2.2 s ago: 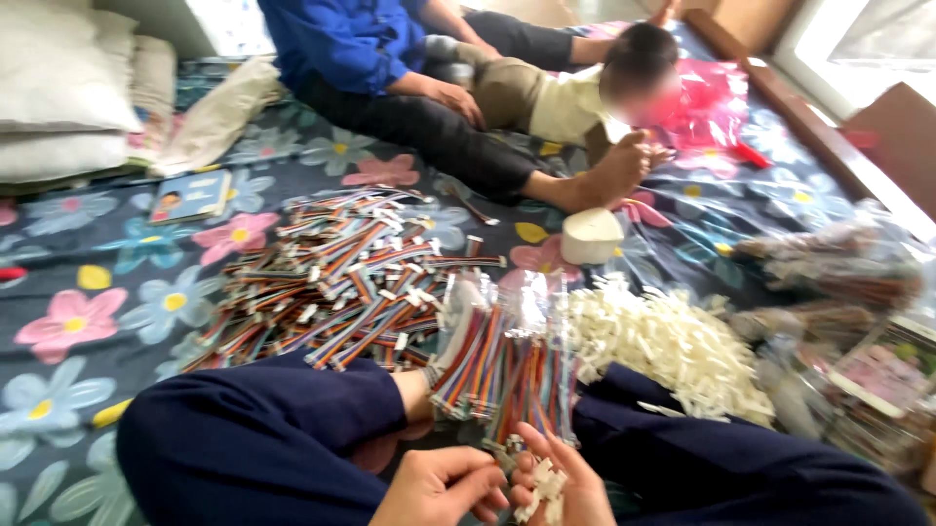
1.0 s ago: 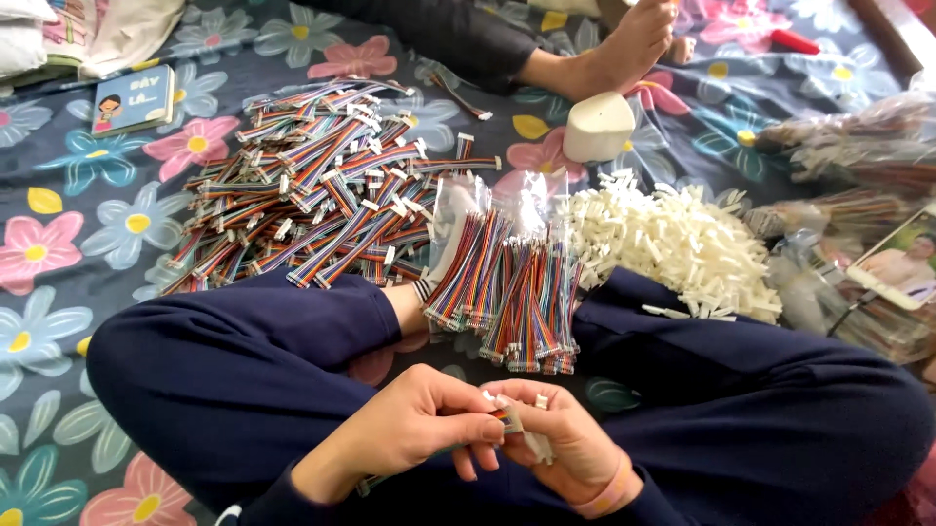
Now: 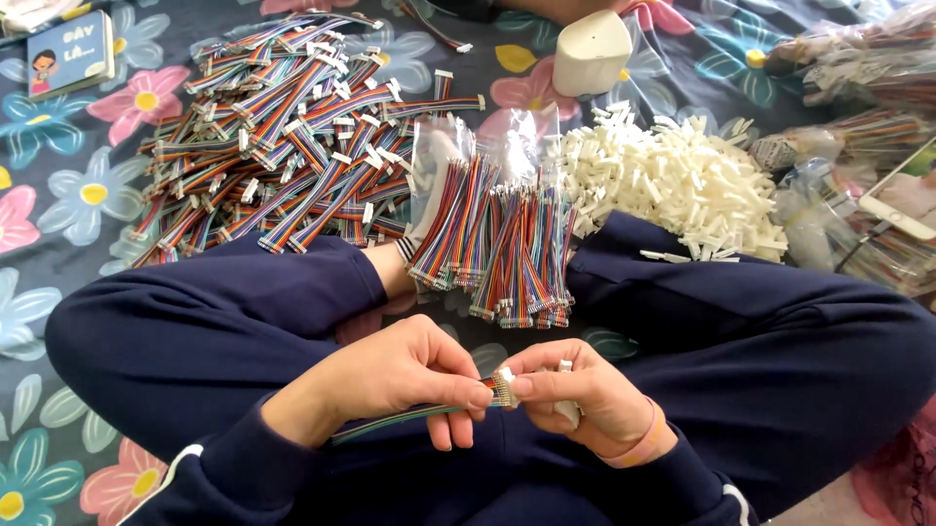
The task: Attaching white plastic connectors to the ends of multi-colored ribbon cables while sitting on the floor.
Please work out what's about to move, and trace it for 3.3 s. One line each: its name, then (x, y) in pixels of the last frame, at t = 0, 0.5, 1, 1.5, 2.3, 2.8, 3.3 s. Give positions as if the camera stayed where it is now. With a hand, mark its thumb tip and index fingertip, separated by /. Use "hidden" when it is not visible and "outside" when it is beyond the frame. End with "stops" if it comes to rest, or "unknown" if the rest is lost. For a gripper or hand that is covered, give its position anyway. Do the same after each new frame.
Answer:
multi-colored ribbon cable: (417, 413) (415, 406) (419, 404) (423, 399) (453, 373) (409, 295) hidden
handful of white plastic connectors: (566, 402) (558, 388) (543, 375) (545, 378) (541, 369) (545, 376) (543, 387)
left hand: (480, 403)/(473, 420) (477, 399)/(471, 413) (476, 393)/(471, 411) (477, 394)/(470, 417) (476, 379)/(461, 396) (425, 319)/(428, 318) (465, 312)/(451, 320)
right hand: (522, 387)/(502, 383) (513, 394)/(500, 384) (499, 385)/(492, 377) (500, 388)/(495, 381) (502, 371)/(496, 362) (512, 361)/(500, 351) (526, 339)/(503, 333)

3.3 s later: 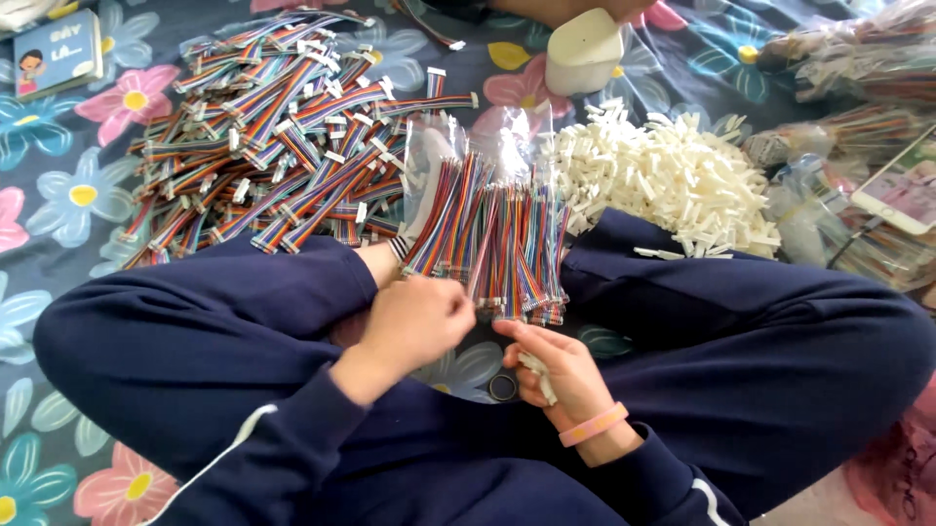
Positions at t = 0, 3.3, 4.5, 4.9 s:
multi-colored ribbon cable: hidden (403, 332) (397, 401) (417, 400)
handful of white plastic connectors: (540, 378) hidden (500, 329) (497, 324)
left hand: (464, 305)/(450, 313) (390, 276)/(414, 276) (448, 347)/(465, 356) (445, 345)/(466, 357)
right hand: (523, 331)/(501, 326) (463, 367)/(457, 377) (455, 297)/(433, 325) (443, 311)/(432, 332)

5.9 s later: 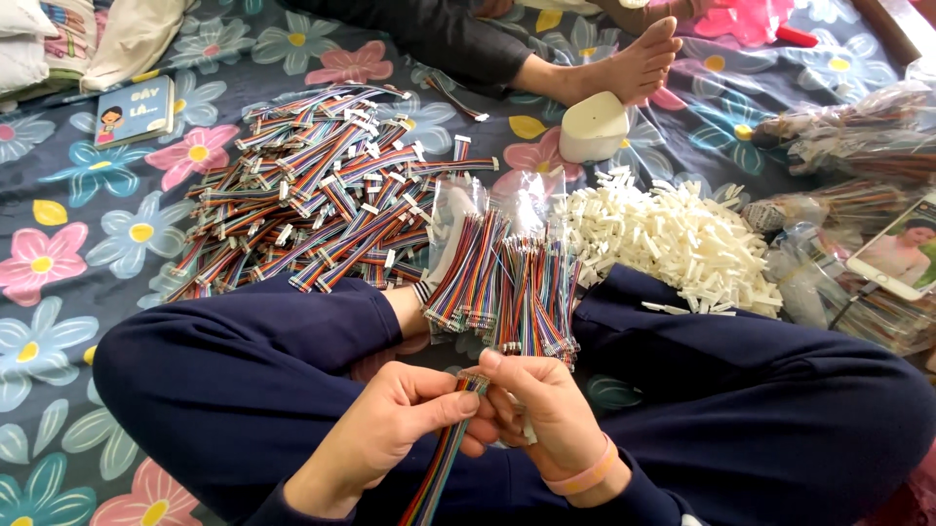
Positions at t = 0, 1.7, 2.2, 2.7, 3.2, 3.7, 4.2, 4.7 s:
multi-colored ribbon cable: (443, 457) hidden hidden hidden (471, 468) (442, 467) (435, 464) (435, 457)
handful of white plastic connectors: (525, 424) hidden hidden hidden (574, 448) (570, 456) stops

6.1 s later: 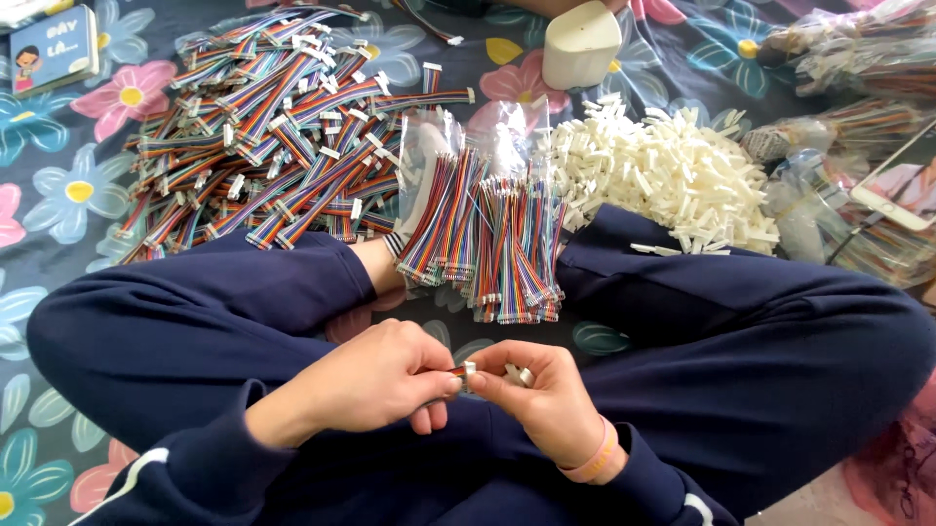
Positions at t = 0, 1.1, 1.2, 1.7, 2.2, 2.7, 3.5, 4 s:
multi-colored ribbon cable: (417, 386) (412, 365) (407, 356) (389, 335) (266, 187) stops
multi-colored ribbon cable: hidden hidden hidden hidden hidden (492, 295) (478, 288) (462, 302)
handful of white plastic connectors: (519, 377) (539, 377) (539, 376) (538, 380) (543, 385) (549, 390) (531, 349) (530, 373)
left hand: (449, 389)/(439, 419) (467, 370)/(458, 348) (460, 374)/(452, 360) (450, 343)/(450, 332) (449, 308)/(449, 308) (476, 311)/(514, 316) (496, 332)/(512, 334) (460, 271)/(479, 281)
right hand: (473, 385)/(464, 376) (501, 347)/(493, 343) (503, 345)/(495, 337) (508, 336)/(497, 339) (516, 310)/(517, 325) (511, 342)/(516, 357) (500, 354)/(502, 372) (483, 377)/(485, 397)

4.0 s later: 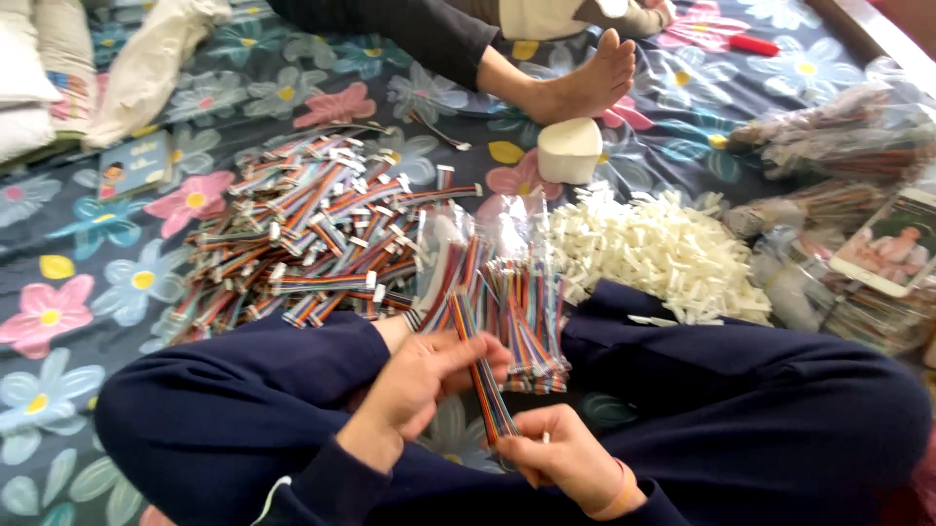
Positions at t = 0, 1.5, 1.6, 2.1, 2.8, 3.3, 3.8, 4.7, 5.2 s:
multi-colored ribbon cable: (481, 373) (455, 466) (459, 459) (504, 388) (511, 411) (492, 423) (448, 464) (444, 443) (436, 443)
handful of white plastic connectors: (544, 440) hidden (556, 400) (535, 405) (528, 412) (546, 425) (545, 439) (567, 420) (565, 420)
left hand: (479, 344)/(496, 353) (504, 409)/(510, 428) (502, 411)/(508, 427) (499, 402)/(511, 414) (504, 428)/(514, 427) (502, 431)/(510, 444) (505, 448)/(513, 462) (499, 431)/(496, 450) (495, 435)/(489, 452)
right hand: (501, 444)/(503, 464) (507, 381)/(484, 396) (501, 387)/(489, 394) (546, 357)/(514, 357) (521, 389)/(506, 389) (520, 413)/(516, 406) (517, 432)/(506, 430) (533, 419)/(516, 412) (531, 426)/(513, 418)

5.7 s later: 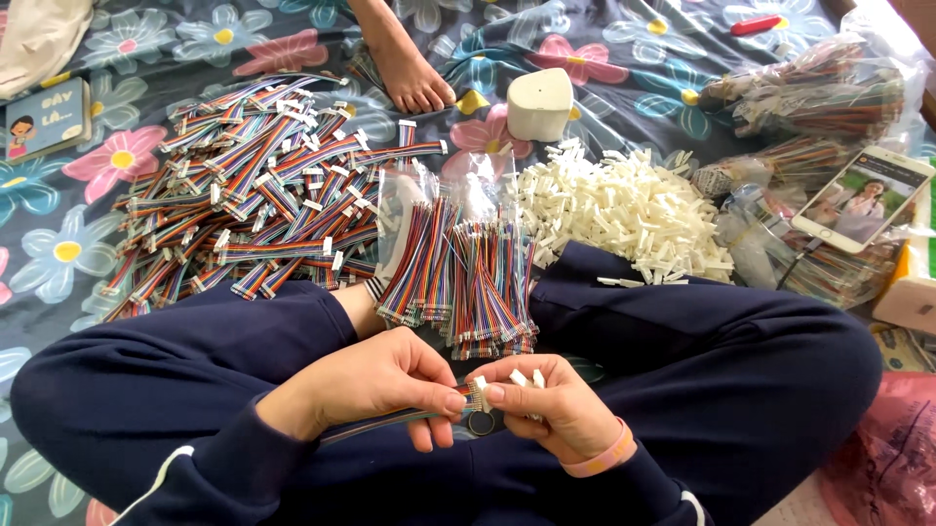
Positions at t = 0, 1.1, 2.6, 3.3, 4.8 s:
multi-colored ribbon cable: (395, 416) (405, 413) (391, 399) (321, 265) hidden
handful of white plastic connectors: (528, 384) (521, 380) (510, 375) (542, 367) (474, 399)
left hand: (457, 407)/(452, 424) (459, 410)/(452, 424) (456, 389)/(448, 397) (356, 269)/(349, 248) (433, 377)/(457, 371)
right hand: (493, 395)/(475, 388) (486, 395)/(476, 389) (478, 382)/(468, 371) (536, 325)/(517, 334) (443, 390)/(456, 419)

